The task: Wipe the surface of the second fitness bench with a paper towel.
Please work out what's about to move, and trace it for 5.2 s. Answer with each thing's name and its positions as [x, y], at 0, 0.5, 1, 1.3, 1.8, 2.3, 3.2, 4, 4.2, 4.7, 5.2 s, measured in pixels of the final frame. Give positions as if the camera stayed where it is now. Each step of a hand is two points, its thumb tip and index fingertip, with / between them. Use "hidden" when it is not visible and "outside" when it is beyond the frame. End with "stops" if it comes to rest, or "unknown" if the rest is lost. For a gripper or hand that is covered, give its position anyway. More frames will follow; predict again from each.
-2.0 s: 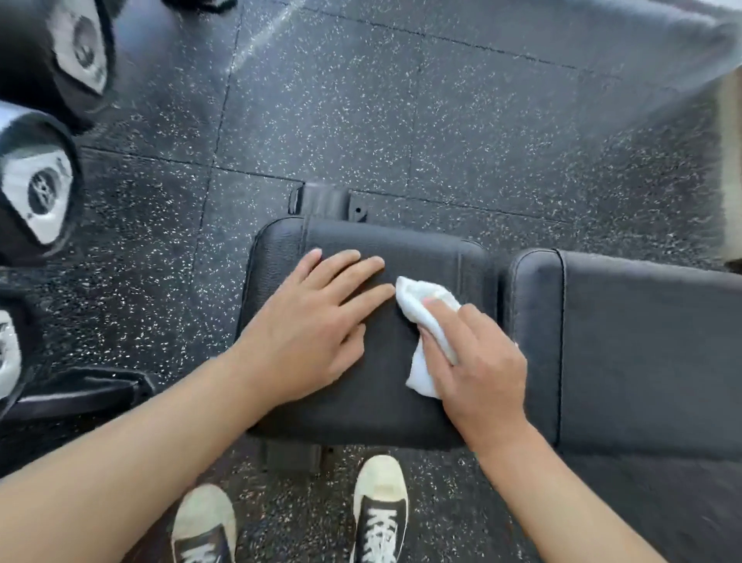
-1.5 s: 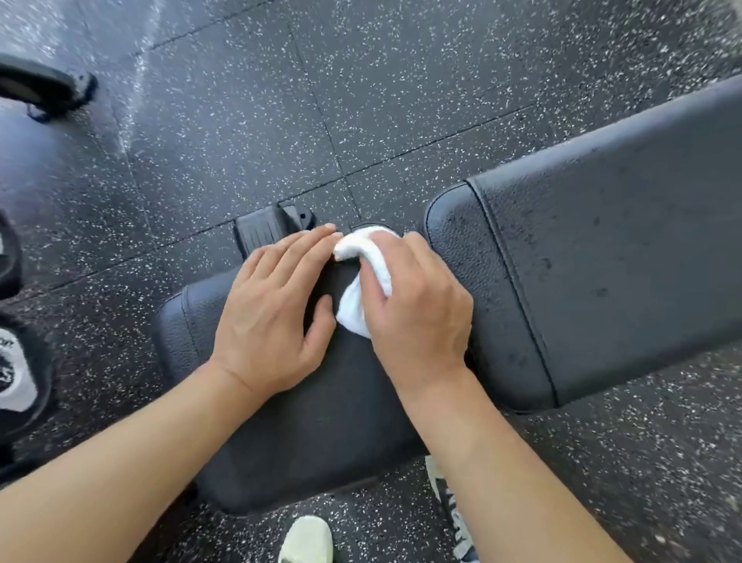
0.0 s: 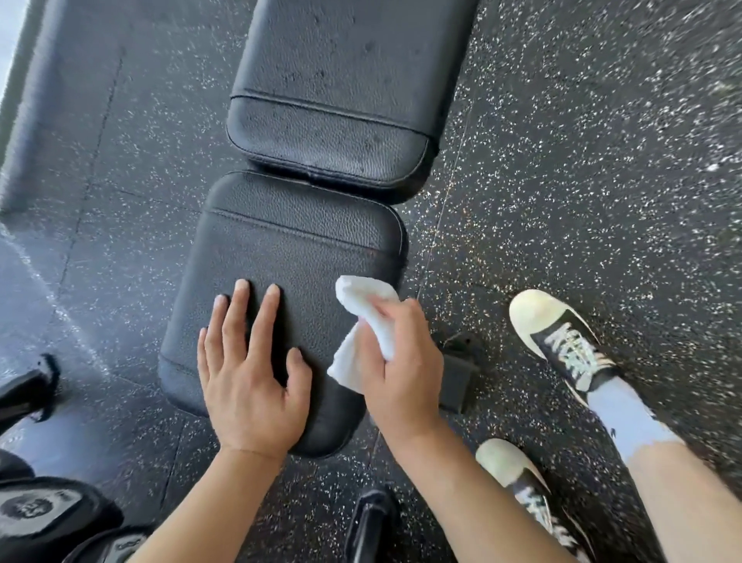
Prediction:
white paper towel: [364, 329] [367, 393] [323, 221] [228, 211] [285, 245] [276, 248] [362, 132] [357, 154] [346, 157] [283, 81] [249, 139]
left hand: [290, 350]/[266, 292] [289, 349]/[265, 290] [292, 348]/[265, 291] [294, 349]/[265, 289] [299, 351]/[266, 288] [302, 351]/[270, 289] [277, 198]/[234, 186] [279, 204]/[235, 192] stops
right hand: [370, 325]/[372, 303] [363, 382]/[372, 375] [327, 211]/[331, 198] [229, 190]/[226, 184] [279, 240]/[284, 222] [269, 250]/[269, 230] [361, 132]/[351, 120] [349, 145]/[358, 155] [336, 154]/[338, 151] [278, 76]/[269, 69] [249, 138]/[242, 128]

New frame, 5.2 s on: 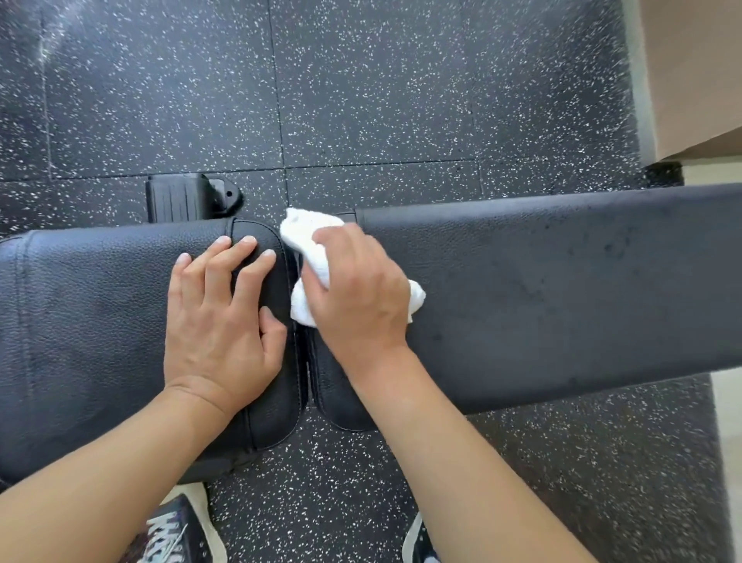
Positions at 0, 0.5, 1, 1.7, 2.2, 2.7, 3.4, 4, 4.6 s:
white paper towel: [315, 258] [457, 301] [411, 375] [339, 207] [374, 360] [447, 368] [449, 336] [469, 243] [595, 217]
left hand: [263, 307]/[258, 254] [262, 307]/[257, 254] [262, 308]/[259, 253] [263, 309]/[260, 254] [265, 311]/[260, 256] [350, 288]/[355, 229] [418, 253]/[398, 211] stops
right hand: [315, 259]/[325, 245] [451, 298]/[461, 290] [414, 374]/[414, 360] [333, 196]/[346, 191] [377, 356]/[374, 347] [452, 363]/[449, 356] [446, 345]/[452, 334] [474, 250]/[482, 240] [601, 212]/[600, 211]

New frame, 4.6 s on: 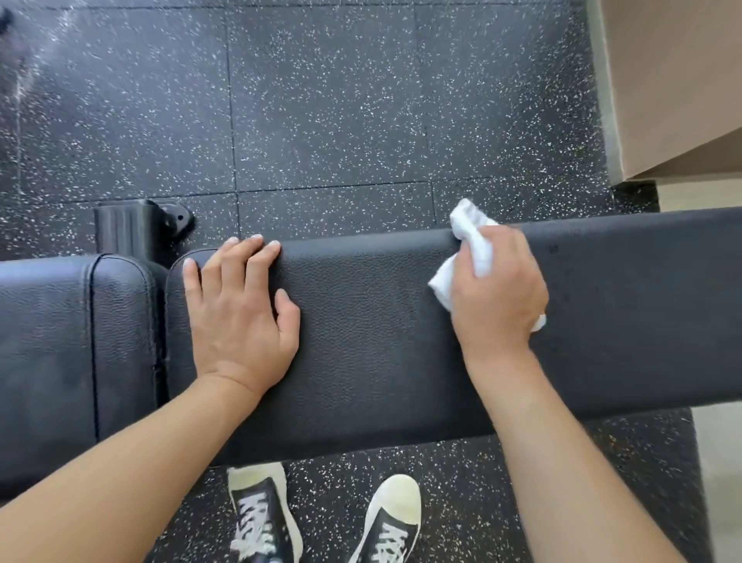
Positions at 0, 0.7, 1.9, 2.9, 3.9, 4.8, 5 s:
white paper towel: [471, 253] [472, 296] [386, 436] [501, 305] [374, 296] [391, 275] [466, 404]
left hand: [281, 292]/[267, 247] [280, 293]/[266, 247] [343, 317]/[340, 261] stops
right hand: [473, 248]/[478, 247] [477, 303]/[474, 293] [402, 441]/[399, 435] [508, 304]/[506, 298] [380, 302]/[379, 286] [400, 278]/[399, 263] [474, 396]/[463, 380]

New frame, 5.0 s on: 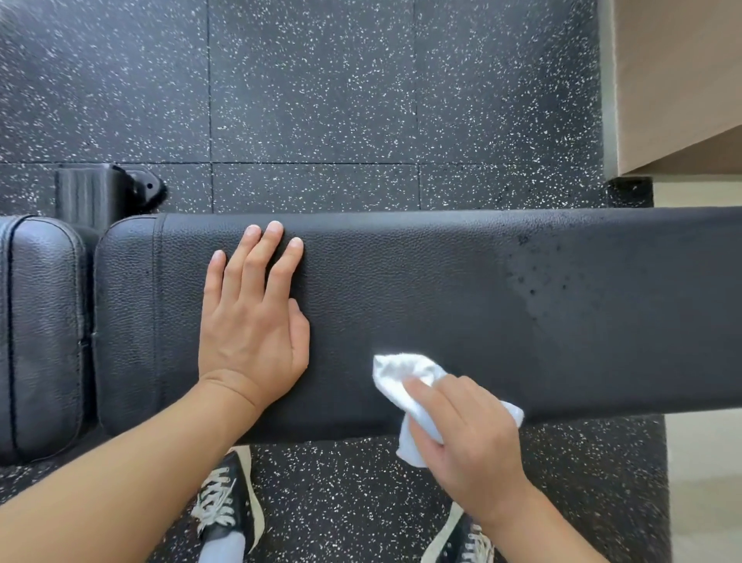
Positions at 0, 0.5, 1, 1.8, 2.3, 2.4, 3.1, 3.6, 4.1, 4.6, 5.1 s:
white paper towel: [415, 400] [455, 220] [521, 373] [603, 393] [401, 424] [424, 426] [469, 369] [529, 313] [455, 180] [511, 296] [495, 232]
left hand: [290, 300]/[286, 238] [290, 302]/[287, 241] [312, 328]/[334, 267] [442, 275]/[440, 224] [442, 276]/[439, 223] [442, 276]/[439, 225] [442, 276]/[439, 225] [437, 274]/[434, 222] stops
right hand: [425, 392]/[415, 375] [458, 218]/[462, 214] [537, 383]/[528, 365] [611, 406]/[609, 387] [393, 439]/[397, 413] [428, 435]/[429, 413] [462, 358]/[475, 360] [529, 295]/[542, 307] [461, 151]/[473, 162] [510, 283]/[520, 299] [495, 217]/[510, 217]

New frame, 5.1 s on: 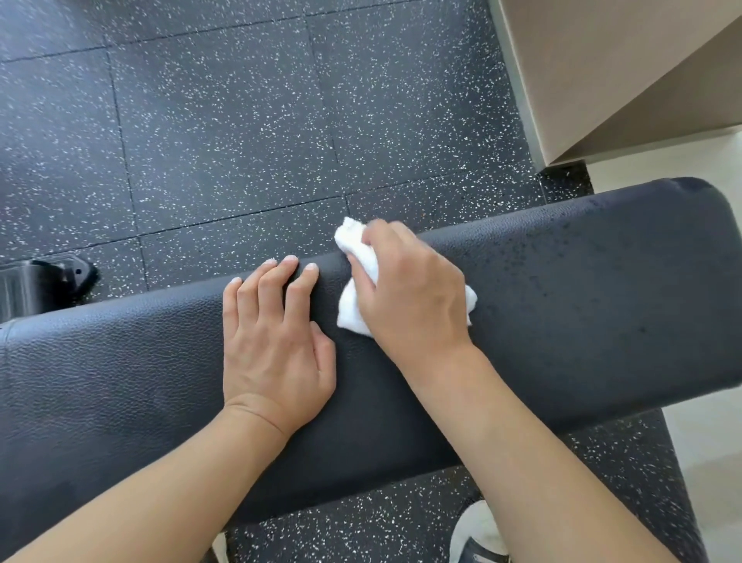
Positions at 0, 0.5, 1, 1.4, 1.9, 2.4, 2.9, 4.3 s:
white paper towel: [359, 269] [391, 254] [408, 302] [429, 311] [442, 332] [355, 284] [546, 251] [613, 353]
left hand: [310, 327]/[302, 272] [310, 325]/[301, 271] [311, 326]/[302, 272] [313, 327]/[303, 273] [313, 328]/[302, 276] [313, 330]/[303, 277] [314, 327]/[303, 273] [333, 342]/[351, 286]
right hand: [355, 255]/[371, 251] [389, 239]/[407, 242] [407, 291]/[422, 289] [428, 296]/[447, 291] [440, 328]/[447, 312] [353, 272]/[368, 263] [560, 244]/[566, 249] [620, 364]/[617, 349]

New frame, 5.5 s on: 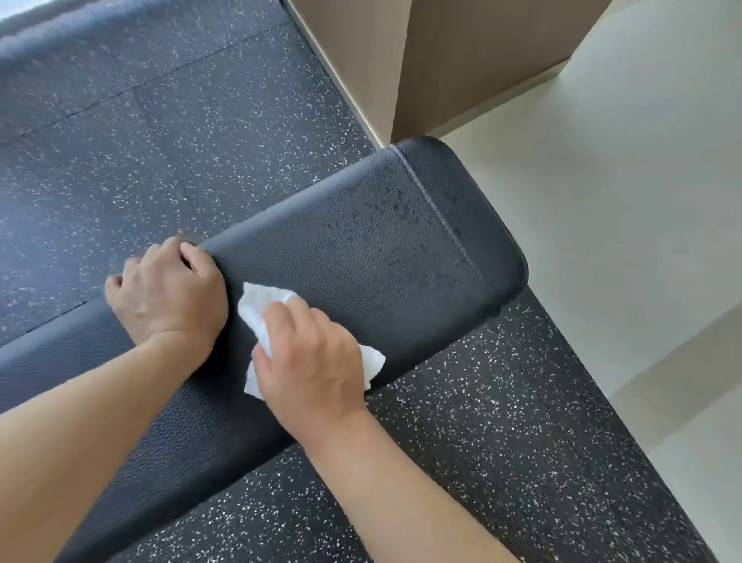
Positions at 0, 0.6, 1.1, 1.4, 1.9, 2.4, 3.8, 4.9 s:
white paper towel: [269, 331] [242, 225] [328, 178] [292, 199] [202, 209] [408, 187] [477, 213] [481, 196]
left hand: [180, 249]/[191, 267] [185, 252]/[198, 258] [185, 252]/[199, 260] [185, 255]/[198, 263] [187, 256]/[197, 271] [248, 245]/[240, 229] [356, 154]/[355, 180] [358, 151]/[353, 177]
right hand: [271, 342]/[279, 333] [255, 224]/[261, 218] [331, 176]/[335, 171] [279, 186]/[297, 190] [192, 196]/[212, 197] [407, 182]/[415, 177] [482, 208]/[481, 199] [484, 173]/[483, 192]

